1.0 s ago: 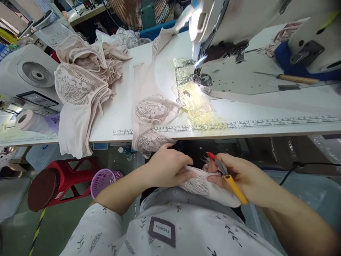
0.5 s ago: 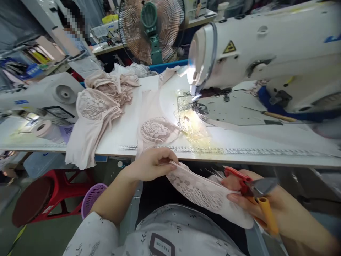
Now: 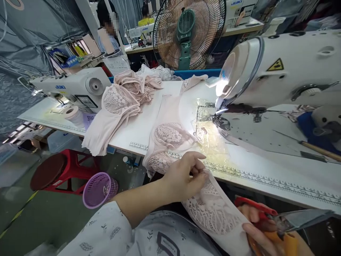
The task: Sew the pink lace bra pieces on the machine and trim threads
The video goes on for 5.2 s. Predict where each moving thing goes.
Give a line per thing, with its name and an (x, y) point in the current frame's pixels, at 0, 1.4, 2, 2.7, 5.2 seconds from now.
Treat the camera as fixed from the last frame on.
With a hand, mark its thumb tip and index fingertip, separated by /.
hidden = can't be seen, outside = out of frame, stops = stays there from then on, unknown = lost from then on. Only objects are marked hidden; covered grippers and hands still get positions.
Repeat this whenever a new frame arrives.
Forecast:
scissors with orange and red handles: (277, 223) (258, 181) (233, 199) (228, 198) hidden
pink lace bra piece: (213, 208) (211, 204) (194, 191) (194, 193) (211, 197)
left hand: (206, 177)/(204, 160) (225, 187)/(218, 190) (217, 173)/(207, 173) (213, 173)/(206, 173) (223, 178)/(210, 177)
right hand: (235, 220)/(243, 222) (224, 177)/(235, 183) (236, 213)/(229, 212) (223, 207)/(224, 210) unknown

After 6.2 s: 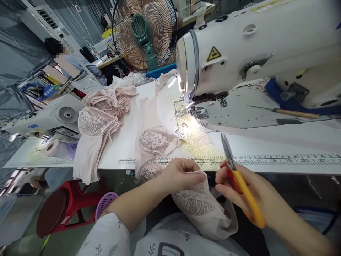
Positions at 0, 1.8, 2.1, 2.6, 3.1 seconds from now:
scissors with orange and red handles: (237, 178) hidden (262, 208) (258, 209) (254, 210)
pink lace bra piece: (201, 205) (206, 203) (208, 203) (214, 206) (217, 208)
left hand: (211, 178)/(198, 180) (204, 189)/(203, 187) (209, 188)/(206, 189) (213, 190)/(210, 192) (215, 194)/(212, 194)

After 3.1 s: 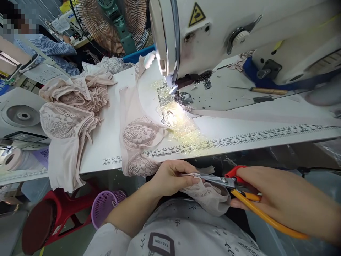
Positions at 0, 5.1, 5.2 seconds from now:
scissors with orange and red handles: (237, 187) (238, 183) (229, 185)
right hand: (228, 195)/(243, 192) (217, 189)/(227, 182) (209, 188)/(221, 185)

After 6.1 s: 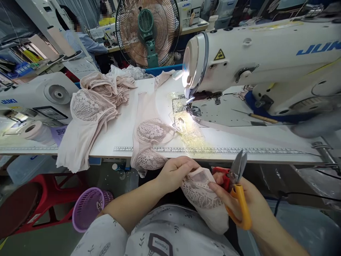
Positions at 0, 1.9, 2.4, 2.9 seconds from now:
scissors with orange and red handles: (235, 188) (220, 209) hidden hidden
pink lace bra piece: (204, 196) (180, 204) (189, 196) (175, 184)
left hand: (196, 164)/(201, 173) (154, 208)/(161, 216) (165, 190)/(166, 186) (145, 156)/(145, 155)
right hand: (209, 183)/(216, 187) (204, 203)/(209, 204) unknown

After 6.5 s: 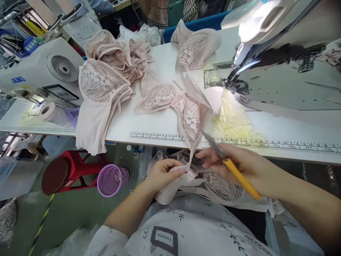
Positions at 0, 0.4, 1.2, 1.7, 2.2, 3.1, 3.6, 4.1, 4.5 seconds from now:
scissors with orange and red handles: (228, 164) (209, 177) (205, 177) (198, 173) (194, 171) (193, 170) (222, 181) (209, 181) (211, 175)
pink lace bra piece: (173, 185) (167, 186) (167, 186) (166, 186) (160, 181) (163, 181) (166, 196) (178, 188) (185, 195)
left hand: (186, 172)/(184, 172) (177, 162)/(175, 159) (174, 156)/(176, 162) (173, 156)/(171, 163) (171, 152)/(168, 157) (173, 151)/(167, 157) (193, 170)/(183, 176) (189, 158)/(185, 163) (203, 172)/(192, 168)
right hand: (210, 167)/(210, 165) (204, 183)/(208, 187) (198, 186)/(206, 190) (189, 179)/(201, 185) (187, 178)/(200, 184) (185, 176)/(198, 181) (203, 190)/(208, 180) (194, 186)/(200, 177) (194, 178)/(198, 174)

